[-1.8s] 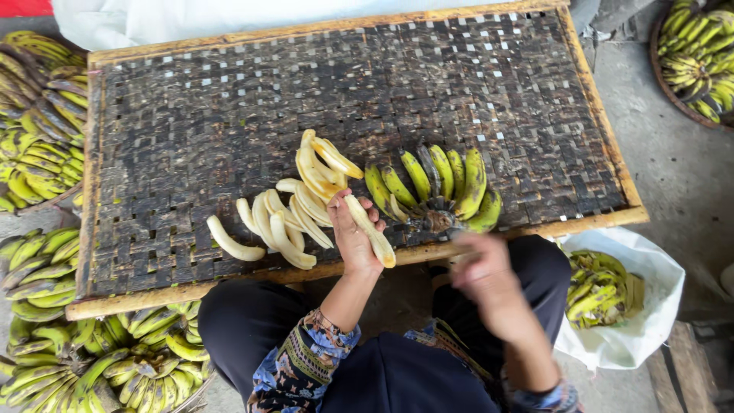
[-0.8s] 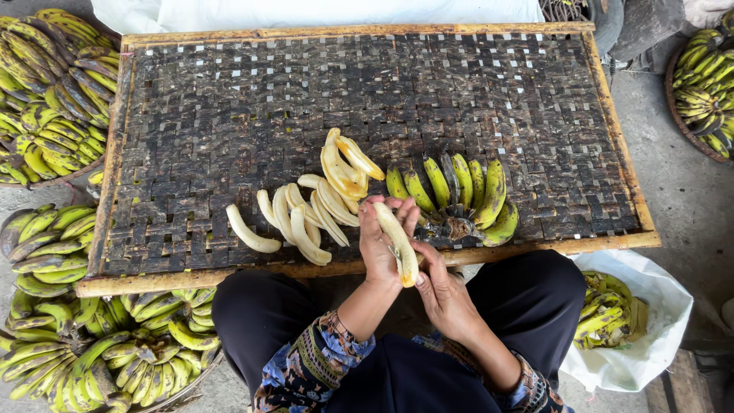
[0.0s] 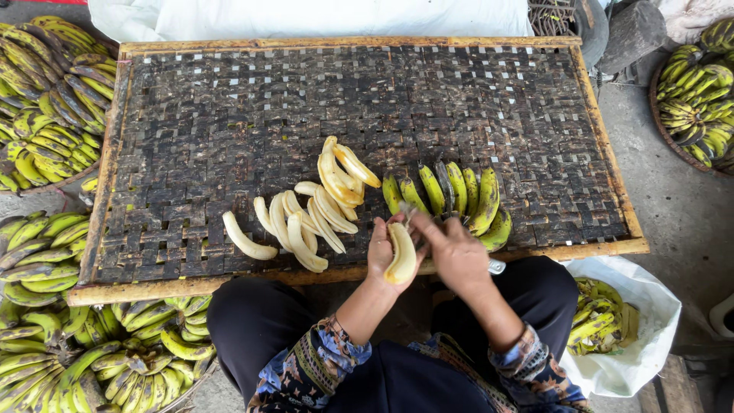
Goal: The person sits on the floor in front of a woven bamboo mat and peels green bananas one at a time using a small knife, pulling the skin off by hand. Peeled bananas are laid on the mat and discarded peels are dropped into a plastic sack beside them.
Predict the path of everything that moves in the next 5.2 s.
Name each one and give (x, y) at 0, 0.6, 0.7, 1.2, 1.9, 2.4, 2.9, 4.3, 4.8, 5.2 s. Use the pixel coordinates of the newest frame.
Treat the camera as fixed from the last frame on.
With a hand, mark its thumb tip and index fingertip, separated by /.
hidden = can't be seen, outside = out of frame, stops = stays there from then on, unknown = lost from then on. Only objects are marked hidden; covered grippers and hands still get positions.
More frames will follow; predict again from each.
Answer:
small knife: (442, 233) (495, 178) (491, 180) (488, 177) (516, 226) (443, 220) (432, 218) (436, 231) (458, 226) (610, 232)
peeled banana: (401, 254) (322, 148) (332, 150) (348, 170) stops
green banana: (487, 203) (480, 203) (480, 202) (486, 208) (478, 224) (431, 212) (430, 220) (404, 239) (419, 240) (417, 233)
green banana peel: hidden hidden hidden hidden hidden hidden hidden (420, 216) (433, 243) (542, 222)
left hand: (380, 220)/(403, 218) (323, 143)/(310, 130) (336, 144)/(319, 127) (389, 170)/(385, 156) (470, 254)/(470, 206) (433, 226)/(425, 195) (426, 234)/(427, 204) (383, 216)/(404, 211) (402, 224)/(416, 209) (398, 214)/(400, 193)
right hand: (437, 235)/(424, 208) (473, 191)/(500, 179) (470, 192)/(499, 182) (472, 201)/(502, 179) (467, 230)/(498, 206) (451, 231)/(461, 195) (438, 234)/(452, 212) (416, 237)/(419, 227) (438, 228)/(443, 221) (585, 223)/(587, 224)

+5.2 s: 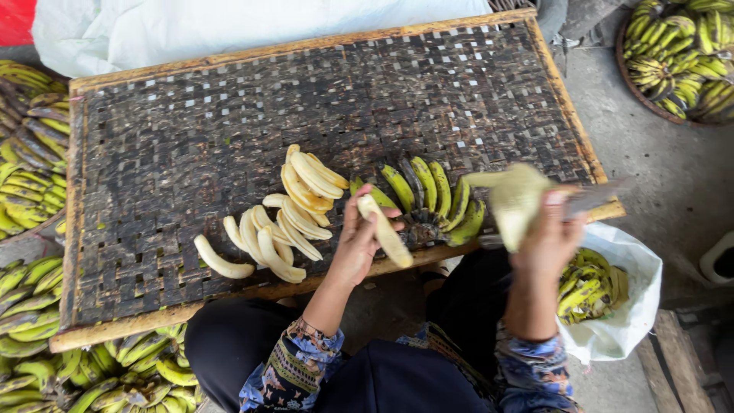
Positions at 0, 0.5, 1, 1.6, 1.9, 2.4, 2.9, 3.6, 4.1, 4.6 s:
small knife: (579, 202) (587, 217) (594, 232) (374, 276) (374, 274) (396, 254) (418, 238) (452, 188) (470, 162) (507, 172)
green banana: (385, 231) (346, 234) (345, 232) (337, 239) (342, 242) (366, 252) (379, 259) (296, 187) (276, 192) (276, 192)
green banana peel: (514, 201) (589, 276) hidden hidden hidden hidden hidden hidden hidden hidden
left hand: (370, 213)/(371, 192) (318, 204)/(333, 200) (312, 207)/(321, 198) (307, 210)/(317, 200) (311, 213)/(324, 203) (344, 216)/(358, 210) (366, 220)/(378, 216) (261, 166)/(251, 161) (433, 249)/(441, 223) (431, 213)/(444, 199)
right hand: (554, 196)/(557, 197) (577, 272)/(613, 273) (593, 237)/(585, 218) (382, 285)/(375, 251) (382, 281)/(379, 248) (392, 260)/(387, 231) (391, 237)/(385, 215) (456, 173)/(487, 171) (455, 180)/(473, 172) (490, 182)/(500, 175)

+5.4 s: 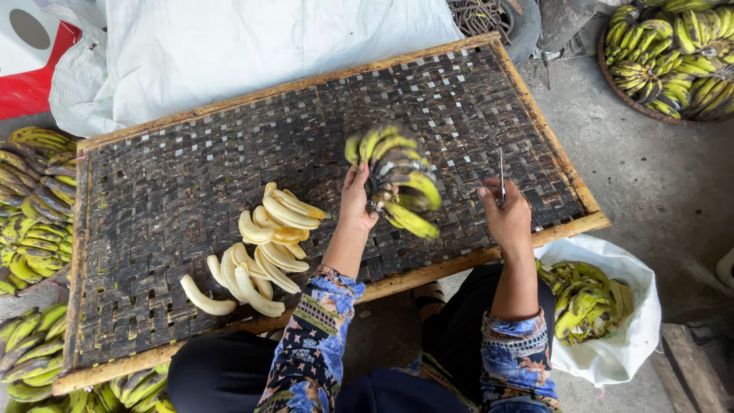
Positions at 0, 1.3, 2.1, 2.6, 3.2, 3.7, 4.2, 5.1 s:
small knife: (501, 178) (413, 170) (415, 167) (414, 180) (417, 184) (420, 188) (421, 184) (422, 178)
banana bunch with stalk: (392, 178) (392, 189) (373, 192) (352, 194) (349, 207) (343, 204) (324, 200) (318, 218)
curved green banana: hidden (412, 182) (407, 182) (411, 130) stops
spotted green banana: (411, 221) (407, 238) stops
blackened green banana: hidden hidden hidden (412, 187) (430, 204) stops
small green banana: hidden hidden hidden hidden (373, 207) (388, 212) (373, 208) (373, 208)
yellow-green banana: hidden hidden hidden hidden (368, 235) (367, 242) (357, 223) (396, 214)
left hand: (365, 164)/(369, 164) (393, 186)/(395, 174) (363, 176)/(355, 167) (351, 173)/(342, 168) (318, 186)/(316, 184) (355, 204)/(325, 182) (321, 188)/(297, 180) (305, 207)/(301, 190)
right hand: (482, 190)/(490, 182) (399, 190)/(421, 167) (391, 193)/(413, 157) (403, 188)/(419, 183) (371, 215)/(388, 193) (392, 222)/(406, 203) (370, 235)/(380, 201) (400, 193)/(409, 171)

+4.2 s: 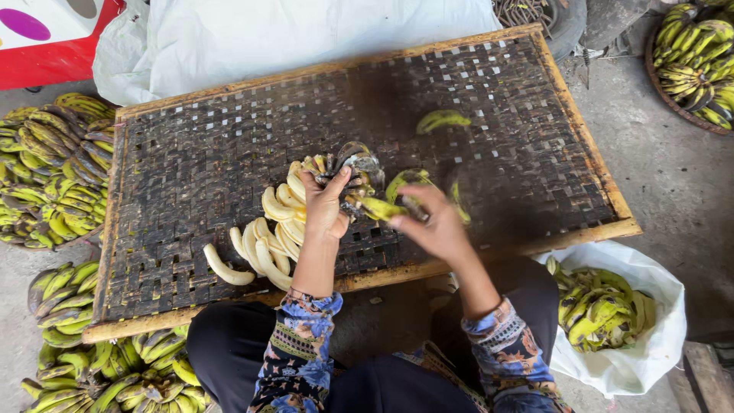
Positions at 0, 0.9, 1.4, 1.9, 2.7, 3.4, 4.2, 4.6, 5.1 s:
small knife: (450, 175) (451, 169) (453, 187) (457, 184) (590, 232) (635, 305) (553, 370) (579, 378) (685, 375)
banana bunch with stalk: (350, 184) (342, 201) (354, 218) (324, 201) (457, 192) (539, 236) (632, 286) stops
white plastic sack: (611, 315) (611, 315) (611, 315) (611, 315) (611, 315) (602, 312) (610, 326) (603, 319) (595, 323)
yellow-green banana: (382, 209) (421, 203) (404, 193) stops
grey-streaked green banana: hidden (371, 184) (408, 219) (434, 220) (434, 209) (434, 200) stops
left hand: (348, 171)/(325, 161) (331, 189)/(329, 172) (373, 216)/(360, 192) (336, 192)/(320, 176) (479, 176)/(467, 156) (559, 203)/(570, 187) (560, 280)/(570, 279) (597, 315)/(585, 297) (561, 335)/(546, 304)
right hand: (394, 222)/(407, 189) (427, 183)/(438, 161) (404, 228)/(404, 207) (432, 198)/(427, 200) (553, 224)/(551, 205) (623, 309)/(641, 307) (540, 362)/(555, 367) (559, 366)/(569, 363) (639, 336)/(705, 362)

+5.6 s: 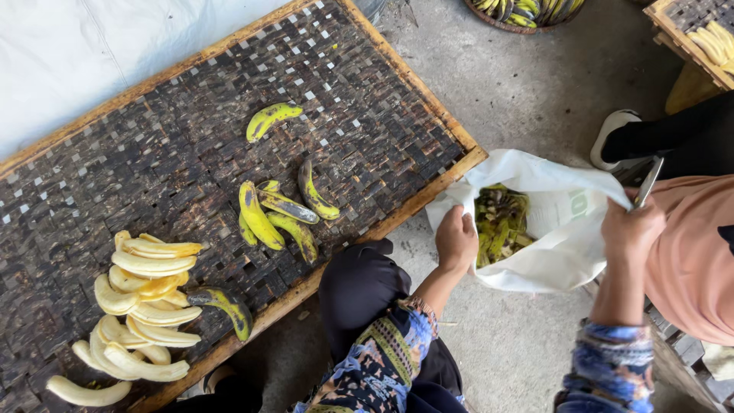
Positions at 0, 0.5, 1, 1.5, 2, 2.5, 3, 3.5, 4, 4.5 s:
small knife: (646, 187) (593, 219) (547, 203) (304, 267) (277, 229) (232, 301) (231, 314) (240, 314) (251, 302) (366, 136)
white plastic sack: (525, 221) (500, 229) (471, 244) stops
dark-patched banana: (227, 305) (227, 305) (227, 305) (227, 305) (225, 286) (177, 275) (205, 283) (194, 291) (228, 286) (261, 283)
left hand: (470, 217)/(467, 215) (429, 232)/(426, 228) (452, 210)/(437, 186) (271, 301)/(246, 282) (244, 292)/(208, 267) (164, 265)/(194, 255) (196, 272)/(202, 264) (189, 281)/(188, 269) (224, 263)/(238, 241) (258, 265)/(272, 249)
right hand: (607, 193)/(617, 201) (561, 223)/(598, 223) (558, 178)/(563, 182) (272, 236)/(269, 217) (269, 202)/(251, 203) (247, 302)/(223, 267) (248, 313)/(219, 285) (254, 315)/(234, 286) (265, 301)/(262, 280) (375, 159)/(369, 149)

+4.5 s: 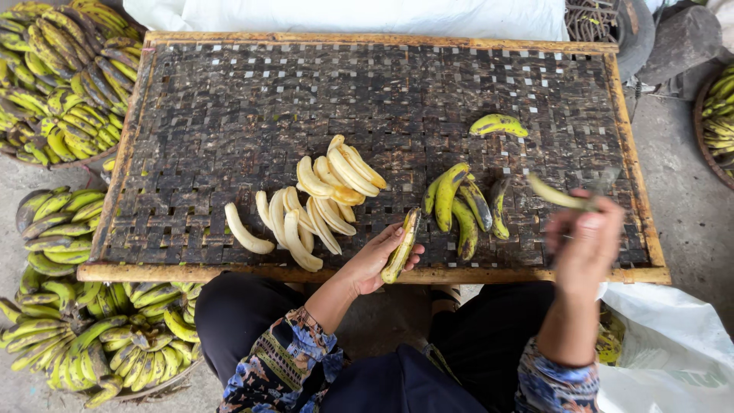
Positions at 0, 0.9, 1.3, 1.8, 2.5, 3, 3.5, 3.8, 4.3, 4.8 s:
small knife: (596, 195) (468, 229) (423, 241) (462, 221) (415, 234) (435, 238) (448, 243) (457, 239) (481, 235) (731, 325)
dark-patched banana: (401, 245) (411, 247) (417, 249) (416, 254) (391, 242) (400, 245) (410, 256) (420, 246) (416, 246) (399, 235)
dark-patched banana peel: hidden hidden hidden hidden hidden hidden hidden (438, 235) (439, 248) (675, 307)
left hand: (401, 229)/(411, 224) (404, 229)/(414, 220) (414, 238)/(417, 219) (402, 236)/(415, 228) (378, 232)/(385, 220) (383, 227)/(392, 219) (408, 234)/(411, 222) (399, 233)/(403, 225) (415, 236)/(421, 219) (390, 212)/(398, 191)
right hand: (596, 218)/(583, 205) (454, 227)/(461, 217) (428, 236)/(434, 221) (442, 228)/(437, 223) (408, 247)/(411, 246) (417, 243)/(417, 240) (424, 245)/(420, 250) (437, 237)/(434, 241) (458, 236)/(448, 239) (704, 305)/(690, 306)

